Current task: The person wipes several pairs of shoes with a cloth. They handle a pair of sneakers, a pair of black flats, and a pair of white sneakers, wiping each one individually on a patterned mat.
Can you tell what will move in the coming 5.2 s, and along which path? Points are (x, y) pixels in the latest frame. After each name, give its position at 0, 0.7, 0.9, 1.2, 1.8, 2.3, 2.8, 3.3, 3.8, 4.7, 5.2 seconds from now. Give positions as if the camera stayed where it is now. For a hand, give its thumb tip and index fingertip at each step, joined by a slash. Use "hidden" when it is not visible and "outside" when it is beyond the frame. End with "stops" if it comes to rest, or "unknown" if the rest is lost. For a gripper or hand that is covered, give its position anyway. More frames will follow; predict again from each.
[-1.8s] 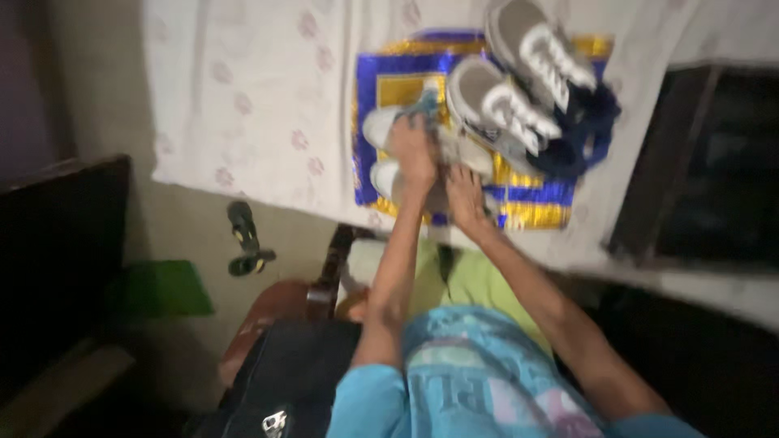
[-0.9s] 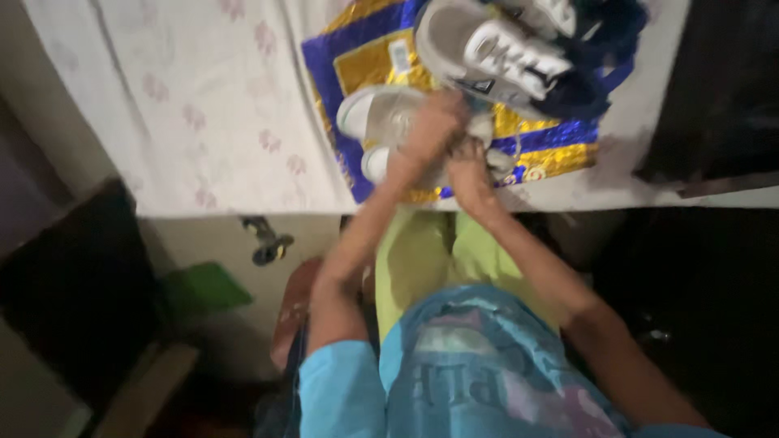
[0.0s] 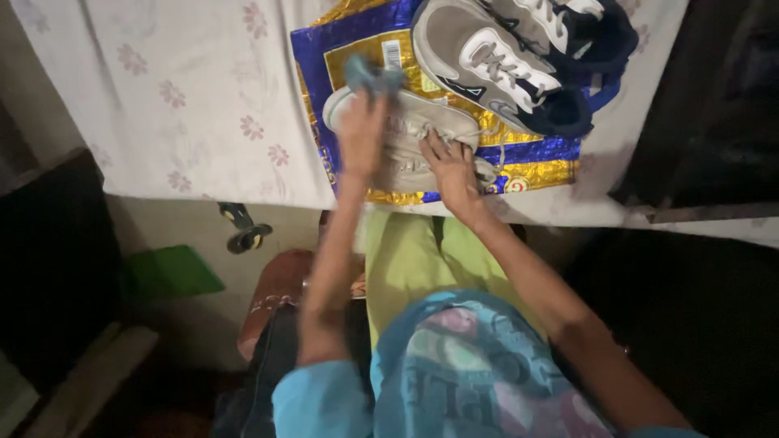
blue cloth: (372, 79) (353, 90) (354, 89) (399, 108) (382, 108) (354, 87) (349, 83) (379, 110) (343, 148) (320, 81) (410, 93)
beige canvas sneaker with white toe: (405, 120) (392, 114) (388, 111) (381, 108) (376, 98) (380, 103) (386, 94) (369, 100) (371, 100) (392, 123) (395, 106)
left hand: (385, 111)/(389, 87) (371, 124)/(365, 103) (358, 116)/(347, 95) (365, 114)/(348, 93) (365, 118)/(356, 91) (361, 117)/(352, 98) (351, 134)/(338, 109) (355, 125)/(346, 110) (352, 162)/(342, 151) (373, 85)/(371, 87) (391, 86)/(385, 78)
right hand: (445, 167)/(428, 142) (444, 166)/(420, 144) (442, 160)/(413, 137) (438, 157)/(415, 137) (435, 153)/(411, 132) (434, 156)/(409, 133) (437, 146)/(413, 127) (428, 150)/(408, 132) (437, 135)/(422, 120) (439, 119)/(440, 131) (464, 114)/(468, 126)

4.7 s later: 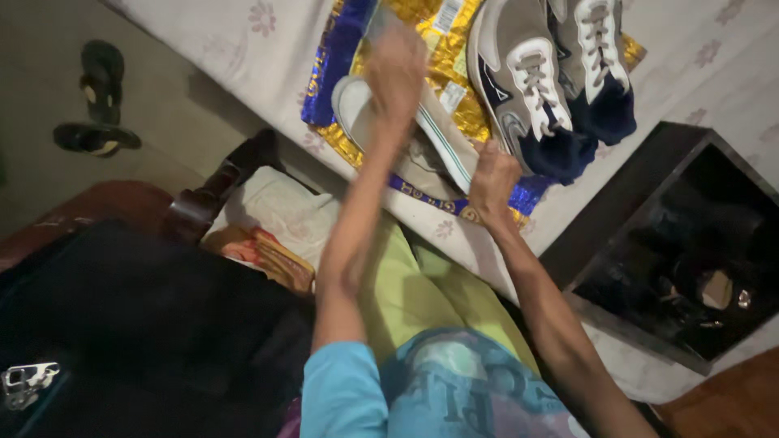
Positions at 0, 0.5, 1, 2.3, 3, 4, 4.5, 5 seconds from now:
blue cloth: (382, 24) (463, 97) hidden (428, 67) (461, 102) (452, 104) (447, 104) (420, 113)
beige canvas sneaker with white toe: (436, 116) (440, 99) (441, 117) (442, 98) (442, 113) (442, 139) (448, 144) (447, 146)
left hand: (435, 66)/(430, 67) (449, 78)/(448, 67) (417, 36)/(418, 27) (444, 91)/(442, 88) (456, 120)/(458, 115) (472, 179)/(493, 167) (426, 133)/(437, 118) (406, 145)/(414, 135)
right hand: (493, 140)/(471, 149) (511, 148)/(491, 158) (512, 151)/(492, 148) (471, 155)/(466, 136) (453, 171)/(459, 153) (426, 203)/(448, 177) (445, 197)/(456, 179) (455, 192)/(458, 181)

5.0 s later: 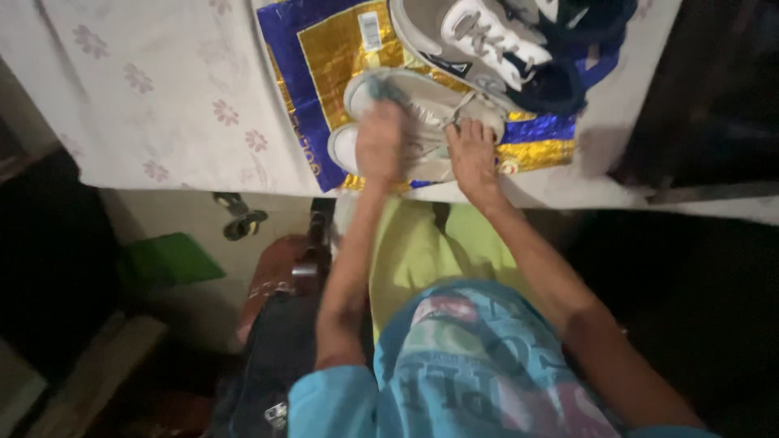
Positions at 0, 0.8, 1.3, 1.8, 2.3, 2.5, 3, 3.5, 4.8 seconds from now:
blue cloth: (382, 91) (438, 123) (415, 121) (353, 125) (399, 119) (393, 109) (374, 110) (363, 125) hidden
beige canvas sneaker with white toe: (424, 105) (418, 76) (427, 74) (432, 85) (424, 76) stops
left hand: (387, 125)/(387, 113) (436, 133)/(427, 123) (412, 134)/(402, 128) (356, 133)/(339, 121) (400, 135)/(387, 120) (394, 128)/(383, 124) (380, 135)/(367, 123) (390, 132)/(361, 120) (381, 88)/(373, 71)
right hand: (453, 141)/(451, 129) (450, 117)/(448, 103) (454, 120)/(454, 103) (456, 124)/(456, 110) (453, 124)/(452, 102) (456, 123)/(455, 103) (458, 122)/(455, 107) (453, 120)/(453, 105) (453, 120)/(452, 97)

